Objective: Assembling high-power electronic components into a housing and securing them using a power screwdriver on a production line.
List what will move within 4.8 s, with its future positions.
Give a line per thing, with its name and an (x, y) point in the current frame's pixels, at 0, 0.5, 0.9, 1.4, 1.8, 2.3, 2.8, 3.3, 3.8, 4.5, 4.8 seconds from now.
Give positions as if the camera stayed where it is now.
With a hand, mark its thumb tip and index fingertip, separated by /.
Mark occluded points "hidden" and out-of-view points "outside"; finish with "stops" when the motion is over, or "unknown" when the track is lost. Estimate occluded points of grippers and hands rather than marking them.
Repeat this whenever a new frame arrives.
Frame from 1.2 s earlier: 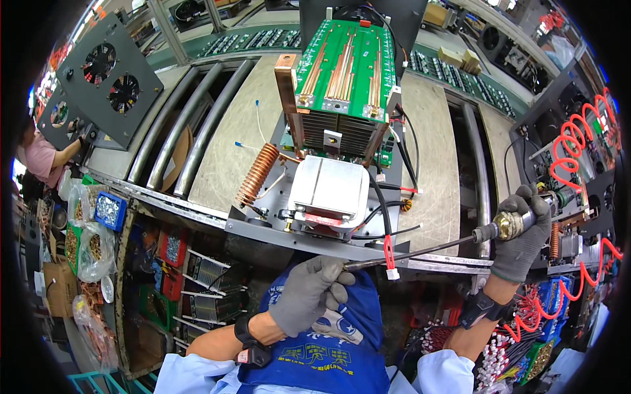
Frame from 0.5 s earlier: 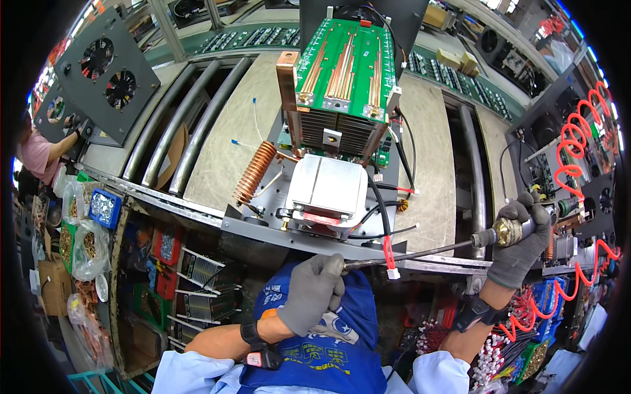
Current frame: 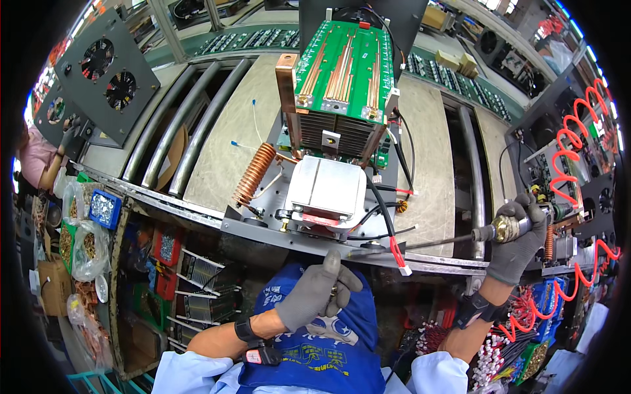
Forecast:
pneumatic screwdriver with long bit: (507, 229) (494, 191) (481, 169) (450, 146) (486, 167) (594, 151) (318, 105) (352, 116) (354, 114) (319, 91) (352, 86)
left hand: (343, 258)/(354, 290) (323, 283)/(338, 276) (314, 271)/(324, 277) (310, 272)/(318, 282) (295, 261)/(313, 266) (223, 187)/(232, 186) (278, 197)/(282, 197) (281, 192)/(286, 196) (285, 189)/(290, 196) stops
right hand: (534, 209)/(531, 194) (516, 163)/(515, 152) (463, 144)/(462, 117) (387, 149)/(396, 106) (451, 161)/(454, 121) unknown

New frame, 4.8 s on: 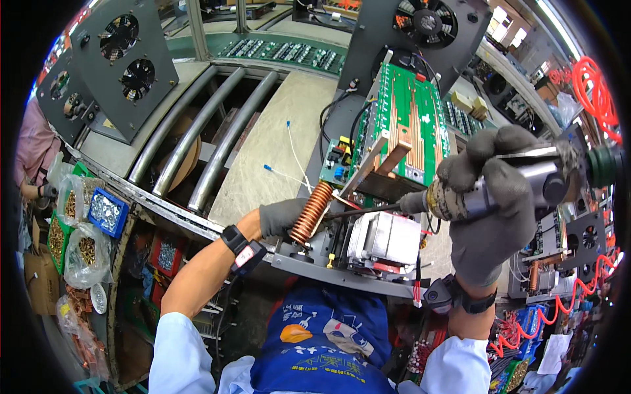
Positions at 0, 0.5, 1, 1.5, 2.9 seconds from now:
pneumatic screwdriver with long bit: (473, 197) (458, 197) (435, 180) (421, 167) (466, 204)
left hand: (323, 220)/(326, 225) (323, 231)/(327, 229) (325, 237)/(330, 231) (314, 204)/(318, 208) (320, 229)/(322, 228)
right hand: (491, 167)/(488, 127) (439, 179)/(446, 147) (378, 179)/(374, 157) (372, 170)/(373, 144) (476, 177)/(480, 146)

